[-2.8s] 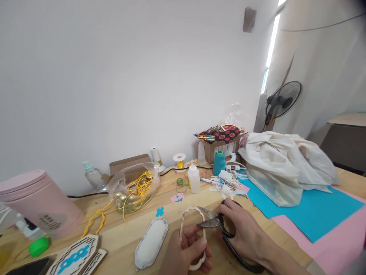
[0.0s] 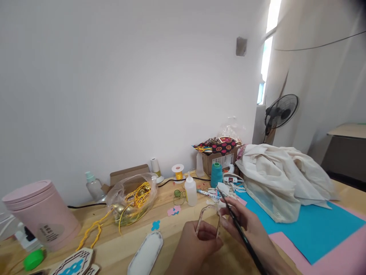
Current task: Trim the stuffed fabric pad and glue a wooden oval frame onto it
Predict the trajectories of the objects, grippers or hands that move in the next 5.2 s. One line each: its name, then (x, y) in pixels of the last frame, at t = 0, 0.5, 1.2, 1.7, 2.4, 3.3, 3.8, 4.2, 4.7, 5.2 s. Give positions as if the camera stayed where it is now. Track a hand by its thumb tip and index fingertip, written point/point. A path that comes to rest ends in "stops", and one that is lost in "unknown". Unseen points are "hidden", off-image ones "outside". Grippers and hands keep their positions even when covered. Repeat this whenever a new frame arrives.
black-handled scissors: (236, 221) (263, 202) (277, 216) (277, 218) (253, 224) (243, 234) (242, 230) (235, 230) (260, 223) (246, 229)
wooden oval frame: (209, 222) (231, 198) (244, 209) (242, 209) (224, 231) (203, 248) (200, 248) (205, 247) (227, 218) (214, 221)
left hand: (222, 242)/(218, 236) (207, 222)/(208, 218) (215, 211)/(219, 207) (224, 222)/(231, 208) (198, 212)/(201, 204) (207, 235)/(209, 227) (215, 251)/(209, 238) (209, 237)/(215, 237) (206, 233)/(205, 231) (215, 252)/(207, 220)
right hand: (223, 221)/(221, 203) (240, 197)/(243, 188) (252, 209)/(257, 201) (252, 209)/(258, 202) (235, 224)/(236, 214) (222, 236)/(225, 221) (226, 219)/(228, 209) (217, 230)/(220, 213) (241, 215)/(245, 203) (228, 221)/(232, 211)

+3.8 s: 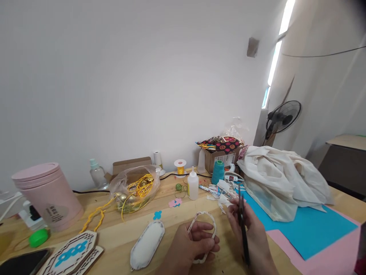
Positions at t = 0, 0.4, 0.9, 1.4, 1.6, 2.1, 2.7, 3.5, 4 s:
black-handled scissors: (243, 223) (236, 222) (261, 218) (246, 223) (231, 223) (232, 214) (220, 225) (223, 222) (221, 224)
wooden oval frame: (202, 237) (207, 236) (228, 212) (216, 214) (197, 217) (197, 218) (186, 223) (183, 222) (185, 220)
left hand: (217, 240)/(210, 228) (212, 227)/(217, 227) (209, 224)/(208, 222) (218, 240)/(209, 212) (210, 224)/(213, 213) (215, 226)/(219, 237) (209, 222)/(211, 238) (203, 219)/(203, 237) (206, 220)/(204, 239)
right hand: (228, 213)/(230, 204) (219, 222)/(222, 207) (243, 210)/(246, 199) (230, 214)/(233, 206) (214, 218)/(217, 212) (213, 213)/(216, 204) (227, 236)/(215, 225) (224, 227)/(219, 219) (223, 227)/(219, 224)

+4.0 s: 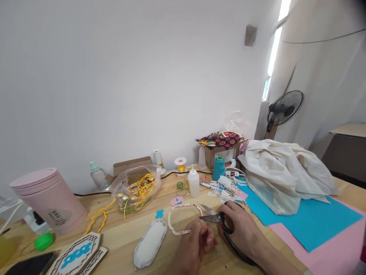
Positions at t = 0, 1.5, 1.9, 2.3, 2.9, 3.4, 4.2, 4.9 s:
black-handled scissors: (222, 220) (220, 222) (221, 221) (224, 219) (225, 214) (221, 221) (222, 213) (219, 216)
left hand: (206, 218)/(205, 236) (209, 224)/(209, 244) (210, 227)/(209, 246) (209, 222)/(206, 240) (209, 222)/(211, 246) (207, 221)/(205, 244) (202, 218)/(204, 237) (211, 227)/(208, 254)
right hand: (225, 223)/(220, 220) (221, 232)/(217, 223) (222, 225)/(217, 218) (221, 224)/(219, 218) (221, 219)/(220, 213) (222, 226)/(217, 221) (219, 218)/(217, 212) (221, 215)/(217, 211)

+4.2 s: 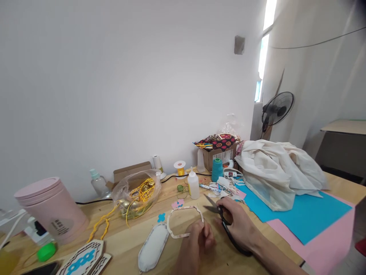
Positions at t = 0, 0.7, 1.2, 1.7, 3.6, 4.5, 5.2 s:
black-handled scissors: (221, 212) (220, 216) (219, 218) (224, 210) (223, 212) (225, 209) (231, 210)
wooden oval frame: (185, 222) (187, 222) (189, 221) (190, 224) (196, 217) (203, 201) (205, 225)
left hand: (203, 218)/(205, 236) (212, 226)/(210, 253) (206, 218)/(208, 246) (213, 224)/(211, 251) (216, 237)/(206, 245) (202, 215)/(206, 235) (211, 241)/(220, 253)
right hand: (219, 217)/(217, 212) (221, 215)/(217, 212) (221, 221)/(216, 217) (221, 211)/(220, 207) (209, 214)/(208, 203) (211, 213)/(213, 203) (217, 214)/(214, 204)

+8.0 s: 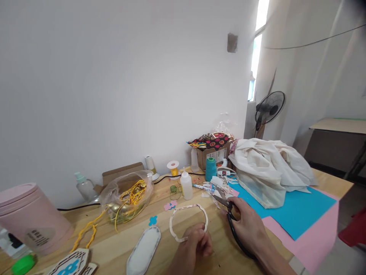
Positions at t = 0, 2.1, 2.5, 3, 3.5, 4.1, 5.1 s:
black-handled scissors: (230, 208) (229, 218) (267, 215) (236, 207) (225, 206) (213, 220) (222, 226)
wooden oval frame: (189, 223) (216, 237) (272, 226) (221, 215) (201, 218) (183, 231) (190, 225)
right hand: (225, 207)/(225, 202) (216, 222)/(216, 214) (244, 209)/(248, 210) (222, 206)/(224, 204) (210, 209)/(210, 204) (197, 221)/(201, 216) (228, 231)/(222, 229)

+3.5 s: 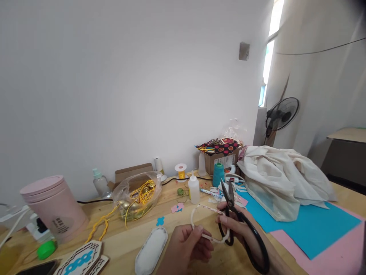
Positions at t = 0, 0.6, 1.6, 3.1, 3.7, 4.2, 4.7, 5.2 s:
black-handled scissors: (234, 214) (222, 226) (230, 235) (228, 231) (227, 236) (227, 231) (232, 229) (225, 228)
wooden oval frame: (210, 223) (192, 235) (198, 230) (195, 232) (193, 231) (196, 229) (198, 232) (197, 229)
left hand: (205, 222)/(210, 237) (211, 244)/(214, 249) (218, 236)/(217, 250) (214, 236)/(213, 255) (213, 236)/(212, 255) (217, 246)/(215, 266) (212, 258)/(209, 266) (215, 254)/(206, 265)
right hand: (219, 215)/(218, 210) (206, 225)/(209, 221) (236, 240)/(230, 238) (233, 238)/(227, 235) (233, 239)/(228, 237) (233, 230)/(228, 228) (218, 228)/(214, 218) (211, 233)/(209, 219)

